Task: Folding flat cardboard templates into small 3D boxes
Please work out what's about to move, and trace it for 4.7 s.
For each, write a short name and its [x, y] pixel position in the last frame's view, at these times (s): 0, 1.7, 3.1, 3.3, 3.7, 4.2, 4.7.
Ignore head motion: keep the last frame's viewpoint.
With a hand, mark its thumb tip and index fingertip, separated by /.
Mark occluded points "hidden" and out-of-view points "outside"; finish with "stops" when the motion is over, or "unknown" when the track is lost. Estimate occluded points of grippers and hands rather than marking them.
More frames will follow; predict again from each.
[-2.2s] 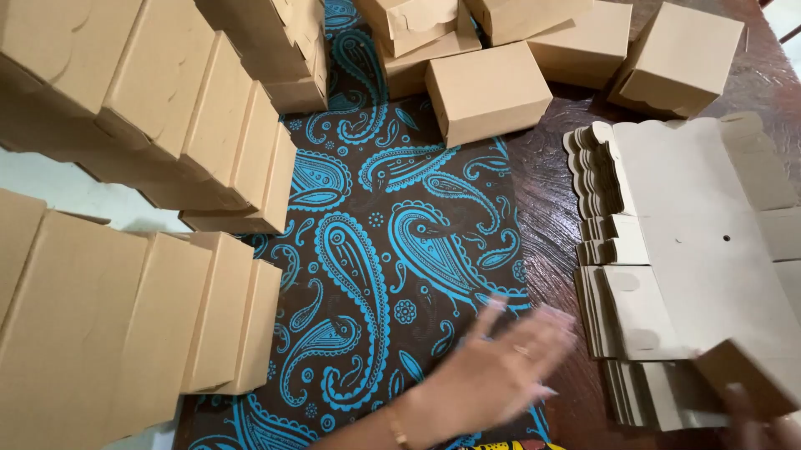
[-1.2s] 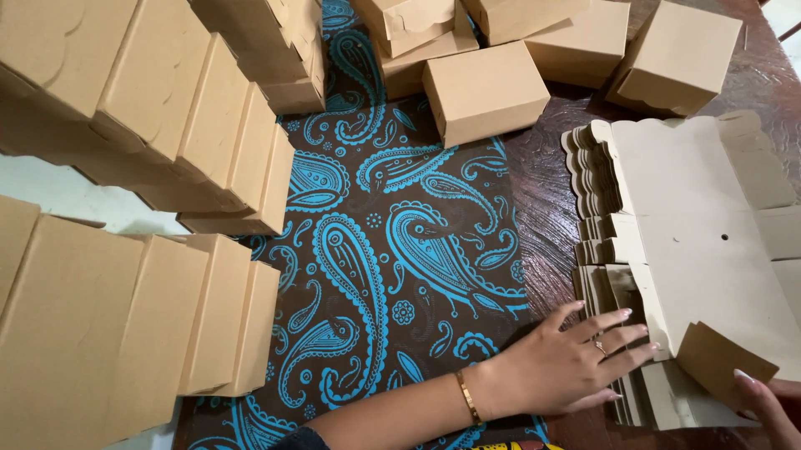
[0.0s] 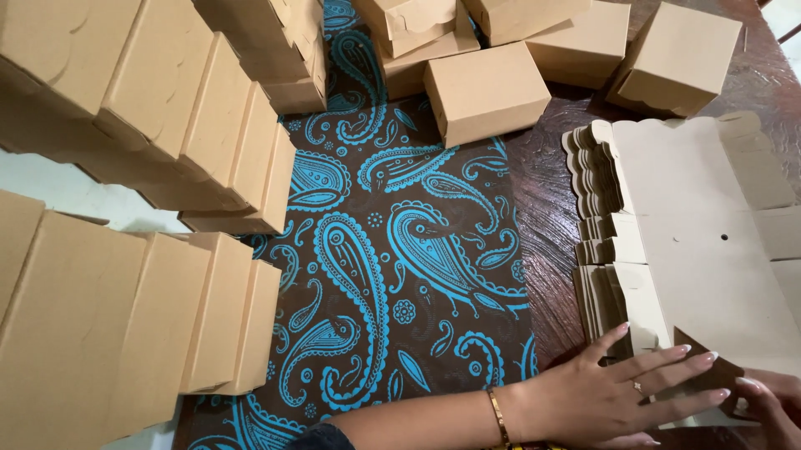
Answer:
cardboard box template: [707, 262] [693, 270] [464, 259] [466, 260] [461, 259] [460, 278] [461, 288]
left hand: [660, 438]/[717, 396] [532, 308]/[599, 296] [417, 335]/[383, 265] [422, 375]/[428, 366] [414, 364]/[406, 311] [373, 355]/[373, 330] [411, 364]/[385, 290]
right hand: [739, 394]/[735, 377] [588, 428]/[600, 313] [511, 393]/[489, 346] [521, 379]/[515, 361] [544, 376]/[530, 321] [594, 348]/[577, 324] [559, 352]/[549, 296]

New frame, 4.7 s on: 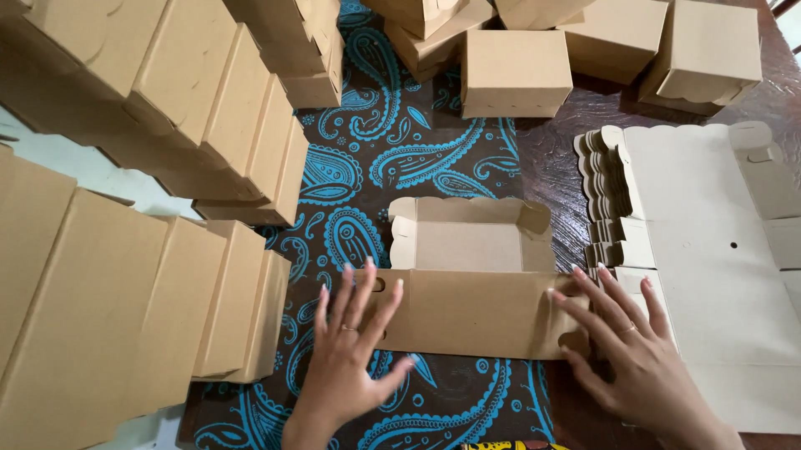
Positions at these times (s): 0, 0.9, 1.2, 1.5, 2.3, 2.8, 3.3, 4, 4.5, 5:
cardboard box template: [471, 285] [469, 300] [469, 311] [473, 308] [463, 289] [470, 300] [461, 244] [474, 251] [474, 250] [474, 261]
left hand: [418, 359]/[396, 283] [407, 315]/[420, 285] [395, 398]/[424, 309] [370, 334]/[385, 316] [482, 371]/[463, 250] [416, 329]/[466, 311] [457, 344]/[439, 267] [448, 366]/[471, 338] [460, 370]/[430, 297] [479, 395]/[477, 351]
right hand: [567, 352]/[559, 295] [539, 358]/[533, 292] [579, 373]/[546, 316] [608, 319]/[604, 327] [524, 289]/[532, 213] [586, 363]/[520, 316] [563, 305]/[572, 246] [519, 375]/[521, 324] [506, 368]/[538, 302] [517, 390]/[511, 368]

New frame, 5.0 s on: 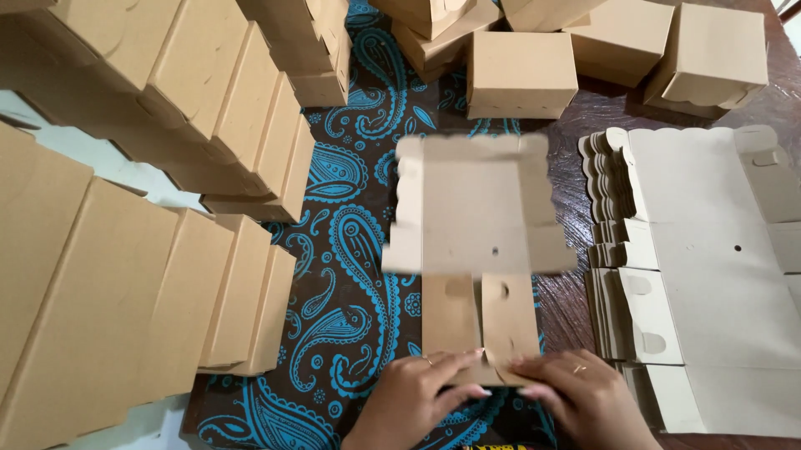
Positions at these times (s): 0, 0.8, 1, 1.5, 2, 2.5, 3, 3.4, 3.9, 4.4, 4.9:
cardboard box template: [478, 260] [476, 263] [480, 269] [476, 265] [481, 273] [482, 285] [493, 350] [488, 338] [494, 275] [476, 290] [483, 296]
left hand: [482, 393]/[481, 349] [484, 407]/[470, 299] [476, 398]/[472, 305] [454, 340]/[463, 311] [448, 319]/[454, 284] [463, 332]/[445, 279] [453, 373]/[429, 286] [430, 438]/[453, 303] [456, 309]/[441, 296] [472, 367]/[447, 264] [427, 324]/[467, 301]
right hand: [520, 390]/[514, 367] [487, 383]/[493, 296] [516, 402]/[500, 314] [549, 328]/[529, 305] [539, 321]/[533, 285] [501, 371]/[517, 284] [525, 412]/[515, 360] [527, 388]/[517, 343] [528, 320]/[534, 306] [495, 369]/[507, 275] [557, 348]/[527, 315]

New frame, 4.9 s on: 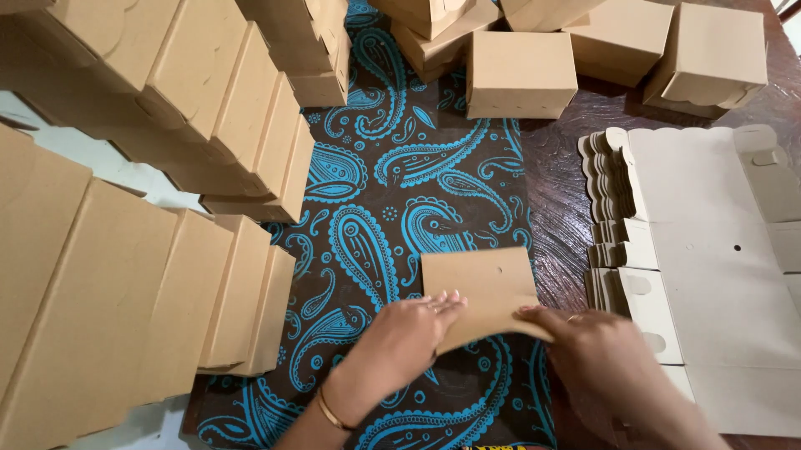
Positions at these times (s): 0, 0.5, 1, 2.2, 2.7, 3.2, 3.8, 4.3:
cardboard box template: [482, 296] [497, 263] [492, 272] [489, 285] [491, 285] [532, 258] [540, 258] [548, 265]
left hand: [426, 325]/[467, 301] [488, 202]/[430, 110] [471, 168]/[460, 158] [542, 180]/[549, 152] [536, 182]/[549, 154] [479, 182]/[469, 123] [479, 171]/[476, 133] [501, 165]/[494, 162]
right hand: [556, 349]/[526, 315] [530, 211]/[581, 159] [528, 194]/[570, 159] [567, 165]/[576, 179] [561, 177]/[589, 148] [626, 146]/[633, 132] [628, 156]/[627, 104] [539, 168]/[542, 154]

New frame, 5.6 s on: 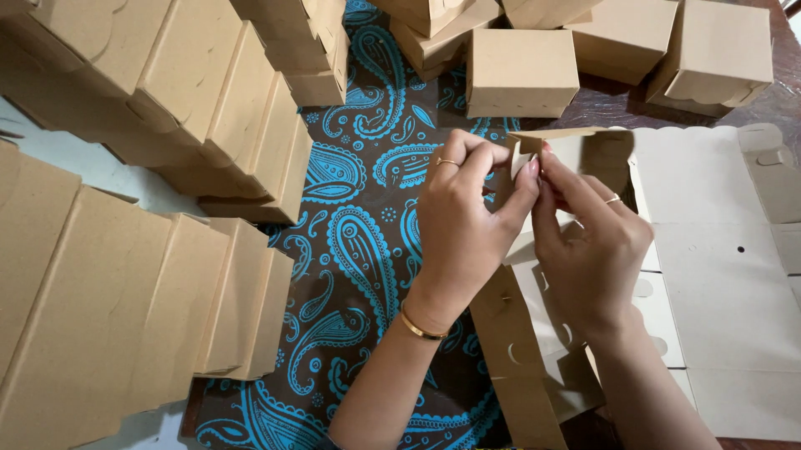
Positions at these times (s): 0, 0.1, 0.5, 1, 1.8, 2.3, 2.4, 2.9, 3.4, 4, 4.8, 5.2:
cardboard box template: [544, 275] [544, 275] [545, 275] [542, 272] [495, 230] [496, 256] [496, 243] [507, 231] [500, 219] [490, 219] [499, 244] [518, 219]
left hand: [532, 163]/[507, 173] [530, 160]/[517, 170] [543, 169]/[529, 166] [523, 166]/[519, 117] [366, 119]/[350, 96] [516, 188]/[505, 144] [501, 177]/[494, 132] [529, 178]/[520, 161] [526, 196]/[530, 181] [535, 196]/[537, 178] [555, 204]/[555, 148] [559, 206]/[573, 158]
right hand: [550, 175]/[543, 156] [556, 175]/[552, 153] [551, 181]/[555, 155] [541, 211]/[525, 160] [518, 268]/[541, 189] [525, 283]/[527, 173] [538, 274]/[530, 190] [588, 174]/[595, 189] [559, 168]/[570, 191] [566, 171]/[561, 192] [570, 164]/[547, 175] [575, 166]/[573, 176]

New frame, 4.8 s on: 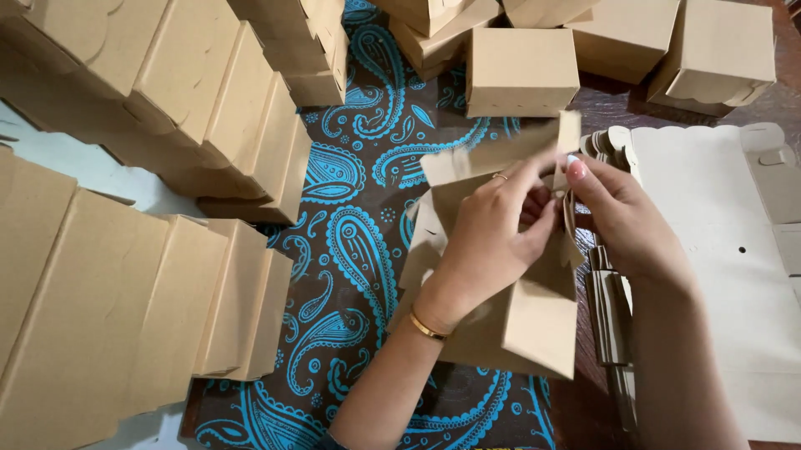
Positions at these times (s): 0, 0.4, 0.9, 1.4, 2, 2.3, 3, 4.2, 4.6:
cardboard box template: [501, 244] [520, 219] [561, 200] [558, 200] [558, 218] [567, 219] [559, 187] [527, 224] [525, 199]
left hand: [558, 204]/[557, 148] [562, 206]/[576, 158] [565, 206]/[566, 181] [508, 178]/[486, 149] [558, 254]/[553, 149] [546, 222]/[547, 169] [518, 161]/[503, 186] [558, 235]/[521, 126] [467, 166]/[406, 149]
right hand: [572, 164]/[549, 175] [578, 166]/[576, 175] [620, 153]/[623, 148] [620, 152]/[626, 139] [578, 162]/[582, 175] [598, 152]/[598, 165] [530, 192]/[524, 165] [549, 187]/[537, 172] [603, 139]/[612, 150]

